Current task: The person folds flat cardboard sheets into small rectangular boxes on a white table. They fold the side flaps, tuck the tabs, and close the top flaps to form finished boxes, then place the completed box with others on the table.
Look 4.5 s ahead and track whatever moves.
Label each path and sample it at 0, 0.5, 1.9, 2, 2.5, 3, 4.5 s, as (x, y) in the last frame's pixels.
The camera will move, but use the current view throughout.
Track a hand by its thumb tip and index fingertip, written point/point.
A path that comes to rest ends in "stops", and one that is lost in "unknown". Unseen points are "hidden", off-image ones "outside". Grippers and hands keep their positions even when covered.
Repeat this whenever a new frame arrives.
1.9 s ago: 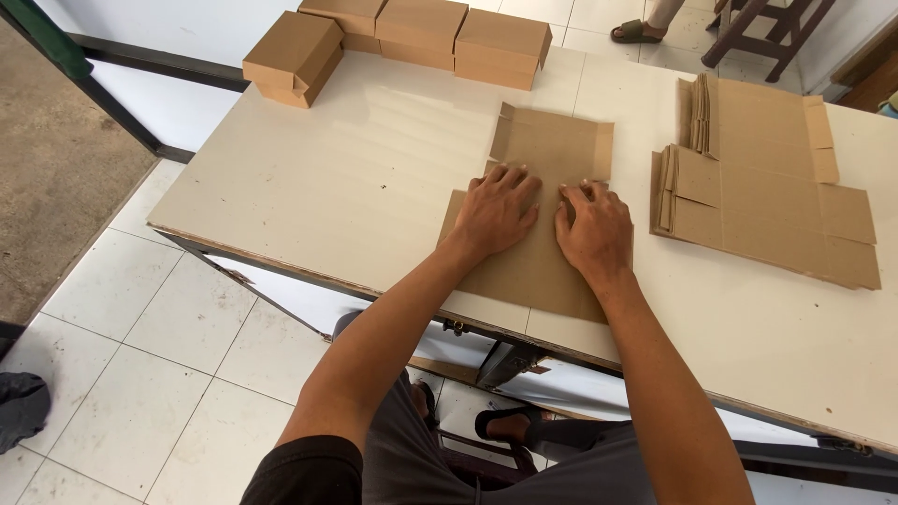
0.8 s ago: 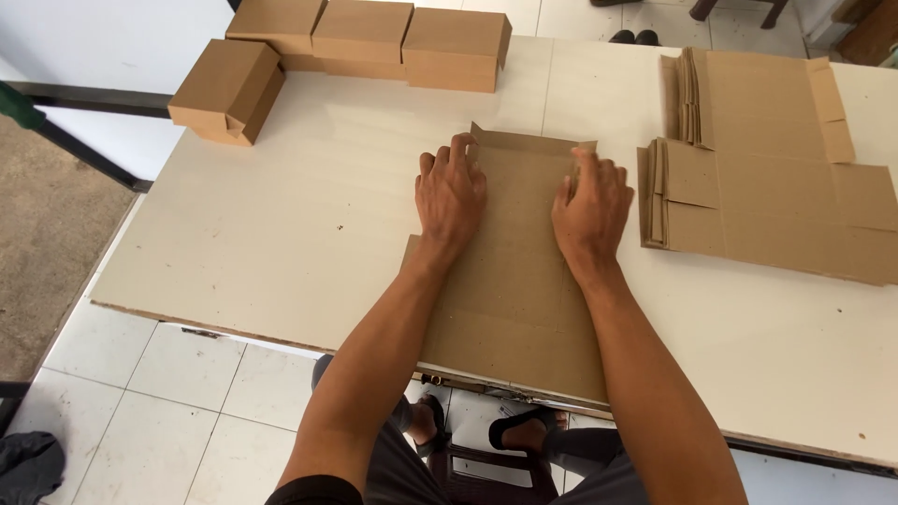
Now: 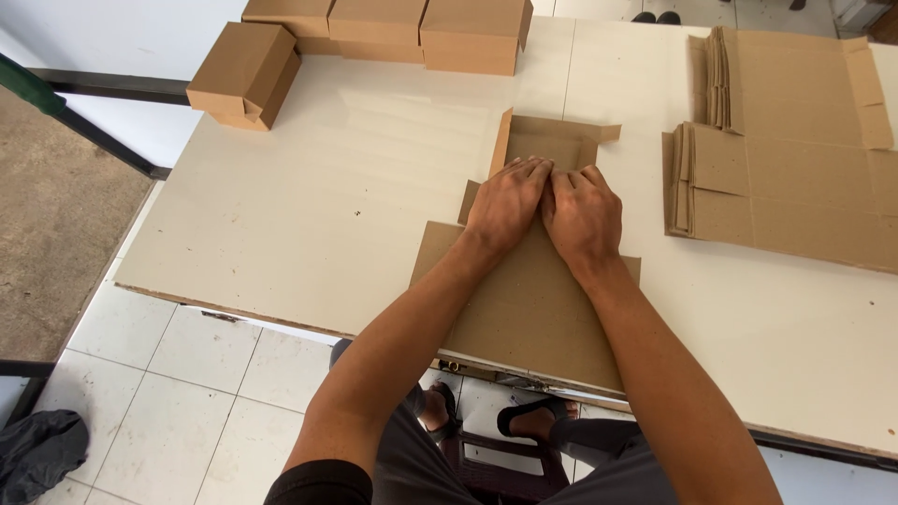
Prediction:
left hand: (537, 184)/(549, 166) (514, 163)/(505, 140) (541, 168)/(548, 155) (540, 167)/(552, 153) (521, 160)/(525, 116) (537, 168)/(540, 147) (460, 152)/(476, 146)
right hand: (549, 186)/(553, 189) (584, 170)/(588, 159) (563, 163)/(553, 147) (557, 165)/(552, 146) (562, 162)/(573, 109) (559, 164)/(563, 145) (612, 177)/(614, 143)

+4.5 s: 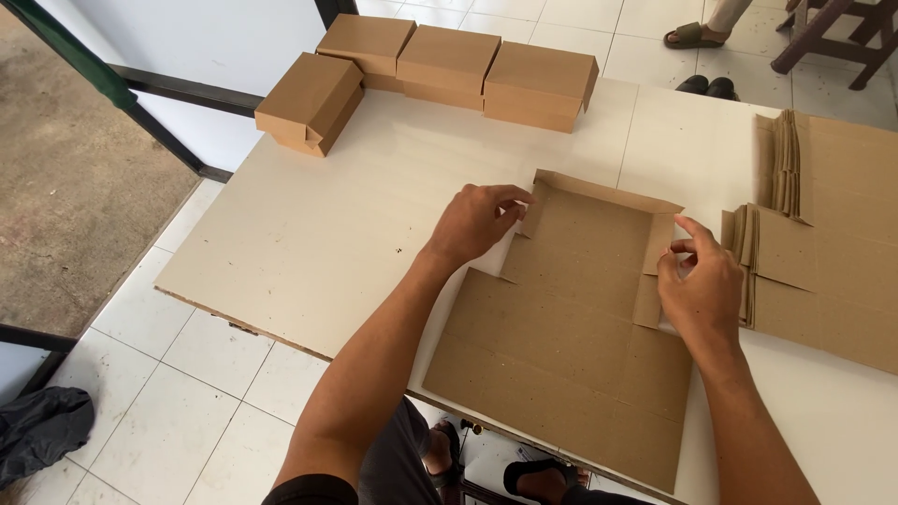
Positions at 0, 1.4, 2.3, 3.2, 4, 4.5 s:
brown cardboard box blank: (578, 306) (584, 283) (575, 274) (583, 266) stops
left hand: (512, 208)/(529, 203) (567, 250)/(560, 182) (527, 236)/(540, 208) (540, 219)/(539, 209) (513, 262)/(509, 227) (526, 194)/(536, 214)
right hand: (670, 254)/(676, 219) (634, 261)/(675, 222) (626, 263)/(630, 254) (637, 247)/(632, 233) (624, 323)/(651, 257) (652, 278)/(651, 246)

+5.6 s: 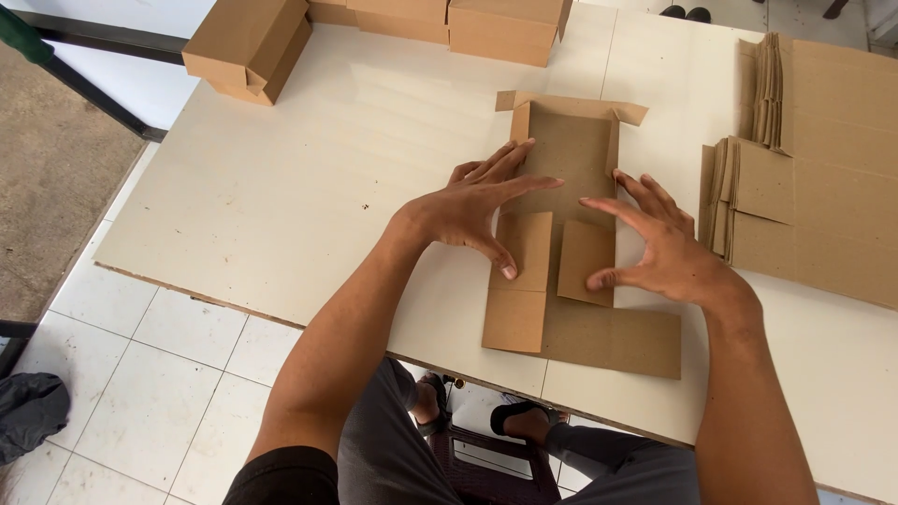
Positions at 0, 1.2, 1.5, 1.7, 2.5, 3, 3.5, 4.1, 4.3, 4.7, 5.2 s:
brown cardboard box blank: (565, 224) (569, 224) (566, 225) (567, 230) (577, 236) (563, 229) (588, 233) (578, 228) (576, 226) (578, 231) (575, 233)
left hand: (510, 282)/(559, 183) (525, 192)/(546, 178) (471, 217)/(504, 162) (470, 232)/(491, 193) (510, 350)/(533, 330) (652, 435)/(656, 399) (632, 376)/(669, 360) (610, 317)/(588, 281) (603, 283)/(591, 265) (520, 292)/(534, 268) (504, 301)/(480, 233)
right hand: (588, 287)/(583, 201) (646, 228)/(635, 215) (639, 235)/(622, 214) (625, 240)/(618, 215) (621, 247)/(622, 210) (613, 253)/(630, 227) (633, 239)/(639, 220) (620, 247)/(633, 216) (621, 251)/(633, 215) (632, 239)/(630, 213) (654, 221)/(645, 204)

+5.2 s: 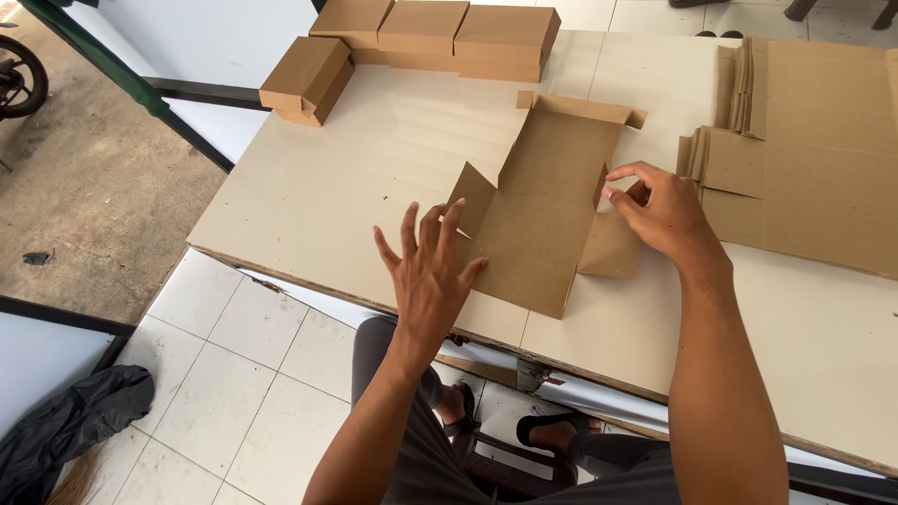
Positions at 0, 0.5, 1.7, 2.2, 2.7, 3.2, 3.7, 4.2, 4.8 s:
brown cardboard box blank: (543, 206) (552, 205) (536, 208) (545, 205) (544, 202) (542, 202) (547, 204) (557, 192) (565, 148)
left hand: (484, 263)/(458, 202) (486, 259)/(475, 205) (483, 219)/(469, 177) (491, 219)/(482, 187) (486, 221)/(500, 172) (499, 202)/(504, 148) (501, 202)/(502, 134) (512, 206)/(506, 144) (542, 162)/(524, 104)
right hand: (616, 197)/(610, 184) (622, 183)/(616, 170) (591, 267)/(608, 236) (610, 259)/(632, 215) (580, 232)/(598, 197) (591, 229)/(614, 182) (594, 230)/(621, 182) (591, 223)/(619, 181) (604, 158)/(635, 118)

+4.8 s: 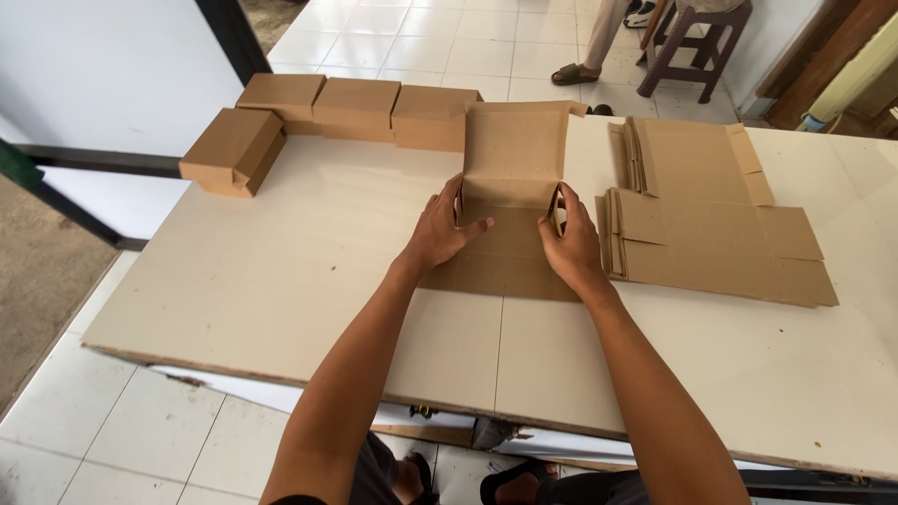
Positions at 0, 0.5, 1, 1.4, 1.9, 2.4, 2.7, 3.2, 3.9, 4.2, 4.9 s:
brown cardboard box blank: (508, 210) (512, 200) (510, 222) (510, 222) (510, 223) (507, 223) (512, 230) (500, 238) (499, 221) (493, 216) (495, 213)
left hand: (490, 224)/(466, 173) (479, 178)/(467, 167) (462, 194)/(473, 195) (456, 197)/(469, 191) (457, 191)/(471, 181) (452, 184)/(465, 171) (453, 190)/(467, 178) (448, 178)/(476, 176) (481, 240)/(473, 184) (469, 203)/(455, 170) (450, 176)/(444, 171)
right hand: (543, 218)/(563, 182) (533, 208)/(566, 178) (560, 206)/(551, 222) (563, 211)/(558, 202) (560, 208)/(564, 183) (580, 200)/(572, 180) (571, 210)/(573, 194) (584, 197)/(546, 201) (578, 200)/(582, 179) (573, 230)/(576, 192) (565, 204)/(581, 197)

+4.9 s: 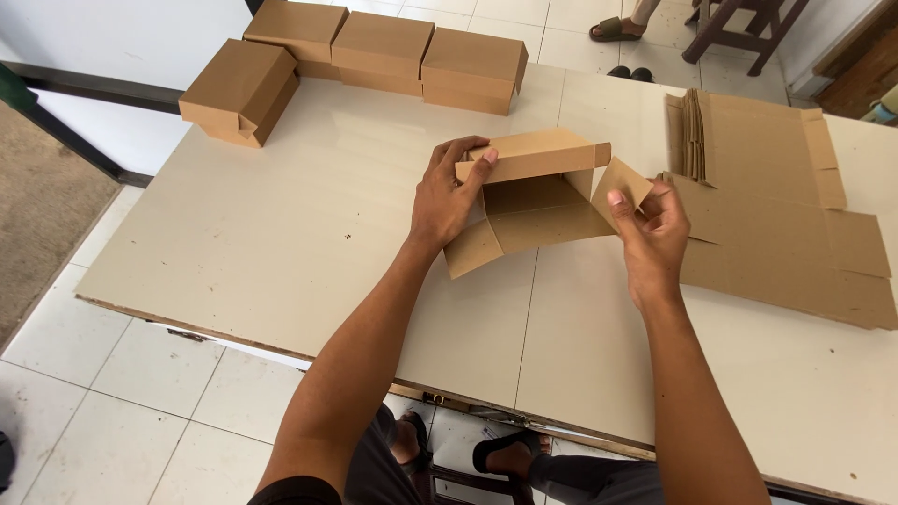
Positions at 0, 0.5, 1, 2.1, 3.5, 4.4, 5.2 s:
brown cardboard box blank: (539, 194) (541, 202) (571, 196) (557, 188) (561, 183) (568, 180) (556, 176)
left hand: (496, 149)/(486, 140) (483, 146)/(478, 155) (491, 213)/(523, 146) (509, 167)/(499, 145) (524, 183)/(516, 150) (522, 225)/(537, 160) (506, 225)/(517, 155)
right hand: (621, 190)/(639, 183) (611, 203)/(610, 198) (633, 200)/(640, 174) (635, 196)/(642, 175) (522, 247)/(587, 190) (550, 224)/(623, 180) (600, 220)/(616, 173)

